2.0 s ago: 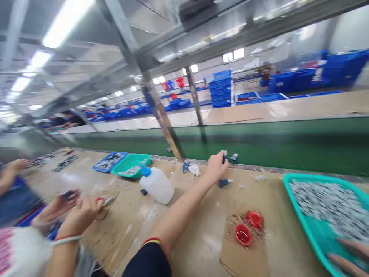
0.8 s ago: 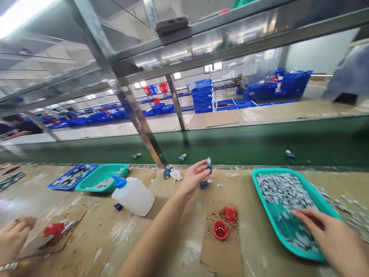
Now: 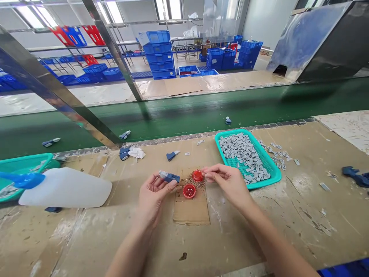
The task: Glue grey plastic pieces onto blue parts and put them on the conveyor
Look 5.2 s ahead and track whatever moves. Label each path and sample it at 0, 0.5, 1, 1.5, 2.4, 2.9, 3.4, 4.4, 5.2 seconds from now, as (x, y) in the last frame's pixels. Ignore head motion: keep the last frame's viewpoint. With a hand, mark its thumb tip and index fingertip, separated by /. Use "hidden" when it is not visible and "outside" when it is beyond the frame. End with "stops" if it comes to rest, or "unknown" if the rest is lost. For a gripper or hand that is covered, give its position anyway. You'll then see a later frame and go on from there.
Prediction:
blue part with grey tip: (170, 177) (171, 179) (176, 182) (180, 184) (174, 135) (155, 134) (130, 132) stops
blue part with grey tip: (228, 120) (228, 120) (228, 120) (228, 120) (228, 120) (172, 123) (171, 129) (184, 180) (204, 182)
small grey plastic piece: (204, 174) (199, 173) (199, 173) (190, 185) hidden hidden hidden hidden hidden
small grey plastic piece: hidden hidden hidden hidden hidden (227, 153) (199, 172) (198, 177) (198, 184)
left hand: (177, 182)/(169, 174) (179, 185)/(169, 177) (184, 187)/(175, 180) (189, 190)/(181, 184) (176, 141)/(165, 123) (168, 128)/(166, 125) (171, 127)/(170, 123) (187, 183)/(180, 176) (196, 190)/(191, 178)
right hand: (207, 174)/(204, 175) (200, 169)/(202, 173) (200, 170)/(202, 175) (190, 179)/(195, 185) (238, 165)/(239, 165) (230, 157)/(226, 154) (200, 171)/(201, 173) (201, 176)/(201, 178) (198, 181)/(198, 183)

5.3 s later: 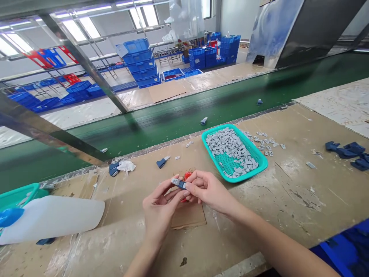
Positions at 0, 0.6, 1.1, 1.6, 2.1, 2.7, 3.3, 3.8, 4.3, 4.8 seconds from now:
blue part with grey tip: (179, 183) (170, 126) (38, 170) stops
blue part with grey tip: (204, 121) (204, 121) (184, 118) (129, 183) (138, 191) (160, 190) (156, 206) (113, 163) (157, 131) (144, 138)
blue part with grey tip: (259, 102) (259, 102) (259, 102) (259, 102) (259, 102) (259, 102) (259, 102) (259, 102) (259, 102) (178, 120)
small grey plastic piece: hidden hidden (201, 163) (188, 183) (187, 178) (182, 184) (187, 192) hidden hidden hidden
left hand: (186, 194)/(179, 179) (166, 135)/(166, 126) (189, 123)/(186, 120) (152, 177)/(150, 168) (165, 184)/(159, 180) (178, 188)/(171, 182) (191, 201)/(186, 185) (162, 146)/(166, 131) (164, 133)/(162, 129) (185, 123)/(182, 120)
right hand: (183, 183)/(186, 188) (222, 164)/(220, 164) (204, 164)/(201, 163) (189, 181)/(191, 183) (186, 177)/(191, 179) (182, 182)/(187, 184) (186, 193)/(189, 187) (232, 169)/(233, 165) (231, 167)/(229, 156) (227, 162)/(226, 165)

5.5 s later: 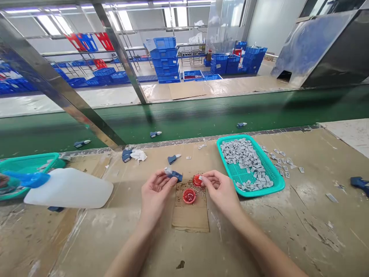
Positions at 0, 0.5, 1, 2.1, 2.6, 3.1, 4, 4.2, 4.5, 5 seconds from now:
blue part with grey tip: (174, 175) (175, 181) (185, 186) (197, 141) (185, 125) (88, 135) stops
blue part with grey tip: (242, 125) (242, 125) (242, 125) (242, 125) (242, 125) (197, 124) (165, 179) (164, 181) (168, 183) (180, 188)
small grey plastic piece: (201, 178) (200, 177) (193, 187) hidden hidden hidden hidden hidden hidden hidden
small grey plastic piece: hidden hidden hidden hidden hidden hidden (202, 178) (200, 179) (199, 177) (192, 188)
left hand: (177, 179)/(171, 172) (181, 185)/(173, 178) (190, 191)/(184, 183) (177, 146)/(179, 137) (172, 133)/(174, 125) (192, 129)/(190, 128) (170, 181)/(166, 170) (173, 183)/(168, 173) (177, 186)/(172, 176) (188, 193)/(183, 182)
right hand: (201, 177)/(202, 180) (200, 176)/(202, 178) (193, 186)/(196, 187) (239, 177)/(237, 174) (238, 179)/(235, 178) (237, 178)/(236, 176) (202, 178)/(204, 180) (200, 177)/(202, 180) (199, 176)/(202, 179) (192, 187)/(196, 191)

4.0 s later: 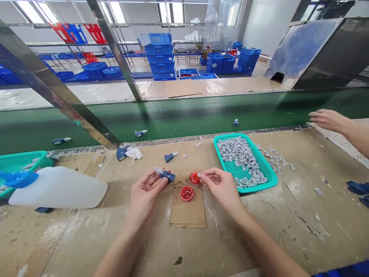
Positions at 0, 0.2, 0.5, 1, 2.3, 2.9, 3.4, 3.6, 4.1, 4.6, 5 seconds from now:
blue part with grey tip: (165, 175) (165, 177) (169, 179) (181, 185) (182, 125) (48, 137) stops
blue part with grey tip: (236, 122) (236, 122) (236, 122) (236, 122) (236, 122) (199, 117) (191, 150) (175, 171) (158, 178) (153, 178) (166, 185)
small grey plastic piece: (199, 175) (197, 176) (197, 175) (190, 185) hidden hidden hidden hidden hidden hidden hidden
small grey plastic piece: hidden hidden hidden hidden hidden (247, 164) (232, 162) (212, 171) (197, 175) (196, 175) (191, 182)
left hand: (168, 179)/(163, 169) (170, 181)/(165, 172) (175, 184)/(169, 174) (185, 190)/(180, 180) (168, 134)/(170, 122) (193, 125)/(189, 122) (168, 156)/(172, 151) (164, 175)/(169, 170) (159, 181)/(165, 176) (165, 183)/(161, 170) (178, 190)/(173, 184)
right hand: (200, 175)/(201, 178) (197, 175)/(199, 178) (196, 174)/(199, 177) (190, 184)/(193, 188) (240, 178)/(235, 181) (247, 164)/(245, 164) (237, 160)/(230, 164) (215, 171)/(212, 172) (197, 174)/(200, 176) (196, 175)/(199, 177) (194, 180)/(196, 185)

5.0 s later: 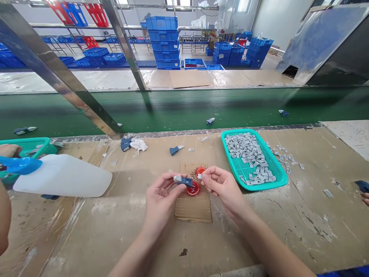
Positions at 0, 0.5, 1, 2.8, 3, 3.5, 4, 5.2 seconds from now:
blue part with grey tip: (183, 181) (189, 184) (189, 185) hidden (96, 108) stops
blue part with grey tip: (210, 121) (210, 121) (210, 121) hidden (161, 125) (170, 170) (173, 176) (194, 182)
small grey plastic piece: (200, 176) (195, 185) (195, 189) hidden hidden hidden hidden hidden
small grey plastic piece: hidden hidden hidden (247, 155) (235, 167) (204, 176) (203, 171) (197, 186)
left hand: (185, 185)/(180, 177) (189, 190)/(184, 182) (191, 194)/(187, 184) unknown
right hand: (203, 175)/(204, 180) (195, 184)/(198, 187) (194, 188)/(199, 186) (250, 152)/(244, 155) (240, 162)/(235, 168) (205, 177)/(206, 178) (203, 169)/(205, 173) (196, 185)/(198, 184)

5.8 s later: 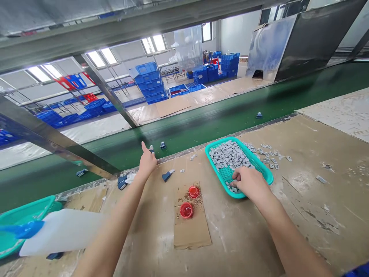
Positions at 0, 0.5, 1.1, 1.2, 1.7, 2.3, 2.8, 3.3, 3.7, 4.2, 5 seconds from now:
blue part with grey tip: (152, 149) (133, 158) (77, 182) stops
blue part with grey tip: (163, 145) (155, 145) (164, 168) (162, 179) (152, 205) (149, 210) (160, 213) (166, 217) (167, 209) (160, 153) (153, 153)
small grey plastic piece: hidden hidden (220, 169) (218, 175) (189, 194) (192, 193) (184, 205) (182, 215) (180, 211) hidden hidden
left hand: (154, 154)/(143, 143) (161, 146)/(156, 148) (161, 171)/(167, 163) (160, 180)/(166, 173) (162, 205)/(162, 195) (163, 210)/(164, 201) (174, 213)/(172, 206) (179, 218)/(177, 206) (180, 215)/(174, 195) (161, 157)/(161, 146) (167, 181)/(170, 175)
right hand: (233, 183)/(234, 180) (235, 182)/(234, 176) (224, 171)/(219, 169) (219, 174)/(215, 172) (191, 197)/(189, 189) (193, 191)/(203, 180) (187, 203)/(199, 188) (181, 214)/(191, 198) (185, 206)/(186, 200) (233, 184)/(227, 182) (195, 192)/(196, 194)

